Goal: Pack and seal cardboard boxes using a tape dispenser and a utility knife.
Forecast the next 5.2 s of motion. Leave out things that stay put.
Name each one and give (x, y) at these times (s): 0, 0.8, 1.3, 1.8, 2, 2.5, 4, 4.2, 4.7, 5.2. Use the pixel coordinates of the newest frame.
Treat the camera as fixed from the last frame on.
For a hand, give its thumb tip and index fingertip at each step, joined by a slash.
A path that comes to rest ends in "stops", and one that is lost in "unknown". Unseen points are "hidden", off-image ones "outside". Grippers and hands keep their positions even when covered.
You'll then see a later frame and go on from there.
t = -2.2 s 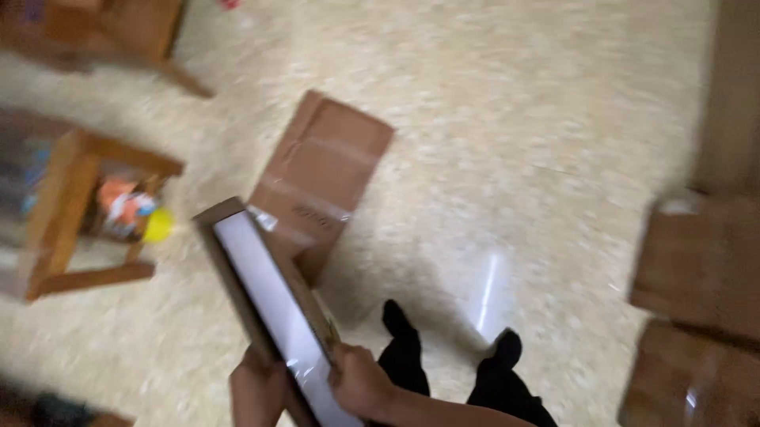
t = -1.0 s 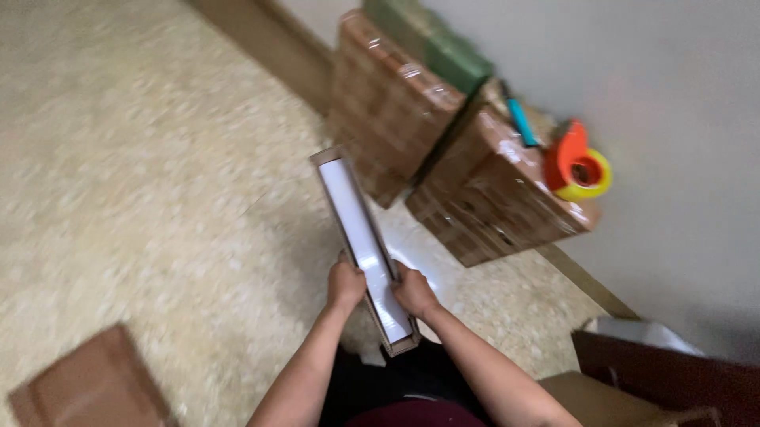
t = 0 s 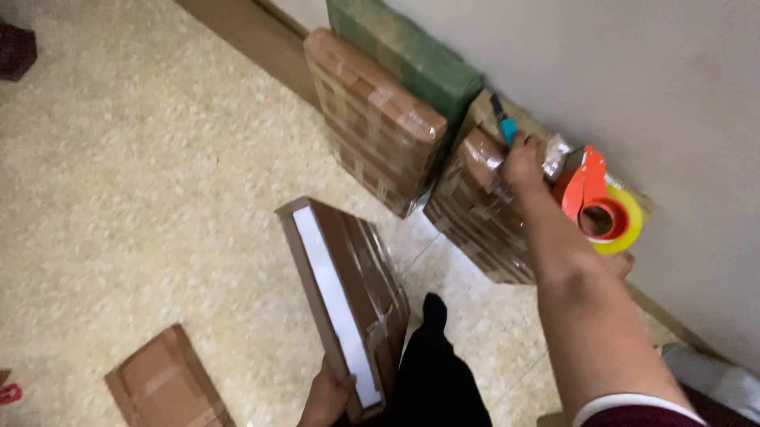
flat cardboard box with white panel inside: (344, 306) (334, 271) (327, 272) (325, 272) (323, 269) (331, 283) (377, 256) (377, 256) (377, 259) (356, 301)
teal utility knife: (507, 127) (418, 415) (411, 411) (408, 398) (403, 383) (408, 397) (410, 377) (407, 369) outside (411, 320)
left hand: (351, 376)/(332, 347) (374, 407)/(371, 382) (368, 391)/(373, 383) (369, 390)/(372, 385) (370, 390)/(372, 385) (349, 382)/(359, 372) (392, 359)/(392, 349) (390, 359)/(393, 346) (383, 356)/(385, 348) (340, 226)/(302, 196)
right hand: (514, 154)/(523, 132) outside/(414, 415) outside/(409, 418) outside/(412, 404) (400, 419)/(407, 389) outside/(413, 404) (406, 425)/(418, 383) (408, 417)/(416, 375) outside (397, 348)/(415, 317)

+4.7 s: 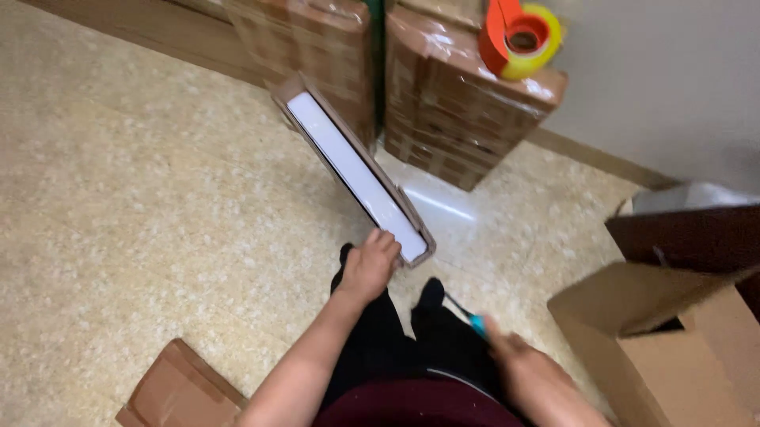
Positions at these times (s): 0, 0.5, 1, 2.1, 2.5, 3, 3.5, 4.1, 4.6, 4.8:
flat cardboard box with white panel inside: (355, 173) (349, 223) (351, 221) (347, 217) (348, 217) (367, 209) (372, 211) (372, 213) (366, 204) (355, 201)
teal utility knife: (477, 323) (400, 223) (320, 151) (325, 154) (325, 151) (320, 173) (316, 169) (303, 168) (316, 171) (324, 179)
left hand: (394, 264)/(393, 254) (306, 160)/(254, 143) (298, 163)/(290, 138) (297, 163)/(292, 139) (295, 162)/(292, 137) (297, 144)/(299, 151) (297, 142)/(298, 148) (294, 137)/(297, 144) (289, 141)/(291, 143) (293, 160)/(288, 158)
right hand: (504, 355)/(487, 310) (405, 248)/(411, 213) (325, 181)/(332, 145) (327, 177)/(330, 140) (317, 166)/(326, 135) (320, 190)/(331, 167) (314, 173)/(324, 159) (301, 173)/(310, 160) (319, 184)/(323, 168) (330, 194)/(332, 170)

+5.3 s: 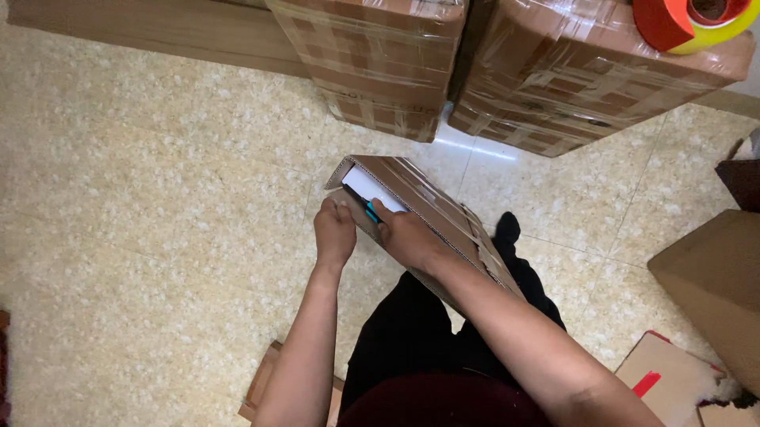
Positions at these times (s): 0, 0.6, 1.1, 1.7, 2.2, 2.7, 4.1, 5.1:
flat cardboard box with white panel inside: (420, 228) (421, 234) (417, 232) (432, 237) (450, 244) (484, 280) (482, 261) (466, 255)
teal utility knife: (369, 210) (402, 238) (481, 304) (533, 315) (443, 255) (430, 226) (546, 334) (545, 358)
left hand: (342, 202)/(342, 209) (342, 198)/(342, 204) (341, 195)/(339, 205) (359, 182)/(340, 176) (374, 161)/(377, 148) (409, 180)/(409, 173) (410, 174)/(410, 170) (524, 305)/(549, 291)
right hand: (381, 228)/(372, 201) (421, 255)/(405, 228) (506, 330)/(478, 289) (558, 359)/(536, 308) (451, 286)/(449, 250) (432, 259)/(431, 223) (534, 357)/(547, 336) (529, 373)/(547, 359)

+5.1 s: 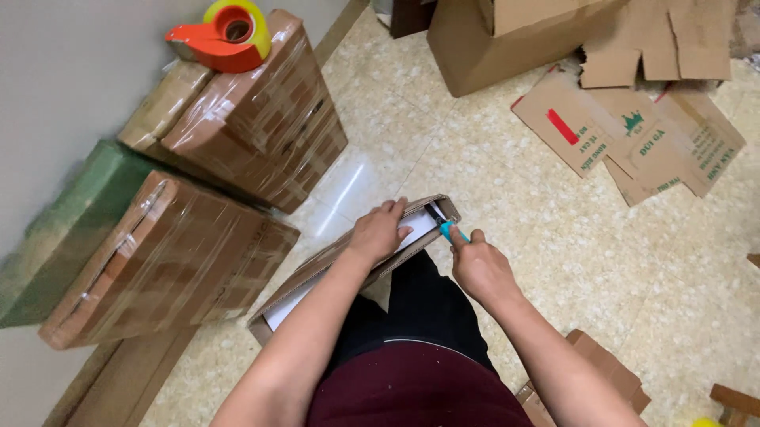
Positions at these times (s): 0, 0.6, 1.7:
flat cardboard box with white panel inside: (348, 268) (341, 265) (339, 248)
teal utility knife: (449, 230) (466, 243) (495, 240)
left hand: (406, 229)/(402, 202) (398, 217)/(395, 209) (383, 196)/(370, 195)
right hand: (456, 249)/(453, 227) (460, 254)/(470, 236) (485, 243)/(483, 252)

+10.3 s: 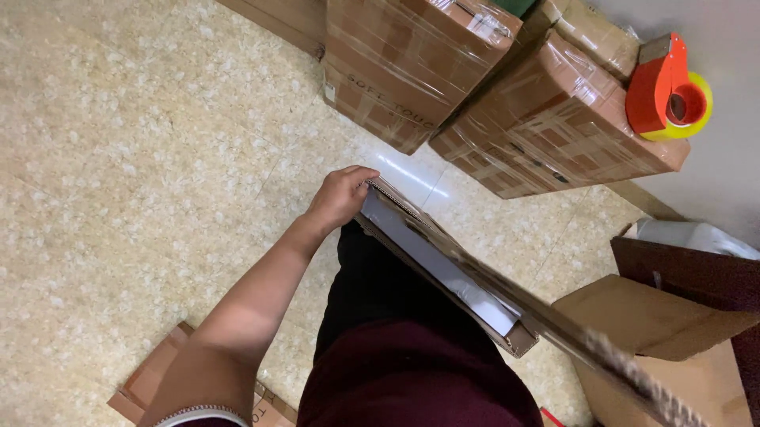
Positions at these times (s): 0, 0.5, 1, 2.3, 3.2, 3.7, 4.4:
flat cardboard box with white panel inside: (442, 263) (436, 264) (430, 242) (425, 206) (452, 218) (457, 232) (467, 233)
teal utility knife: hidden hidden hidden (460, 263) (478, 234) (497, 245) (526, 264)
left hand: (366, 186)/(378, 175) (367, 190)/(378, 181) (368, 195)/(384, 177) (415, 193)/(419, 185) (407, 182)/(415, 161) (422, 227)/(444, 227) (445, 232)/(455, 221)

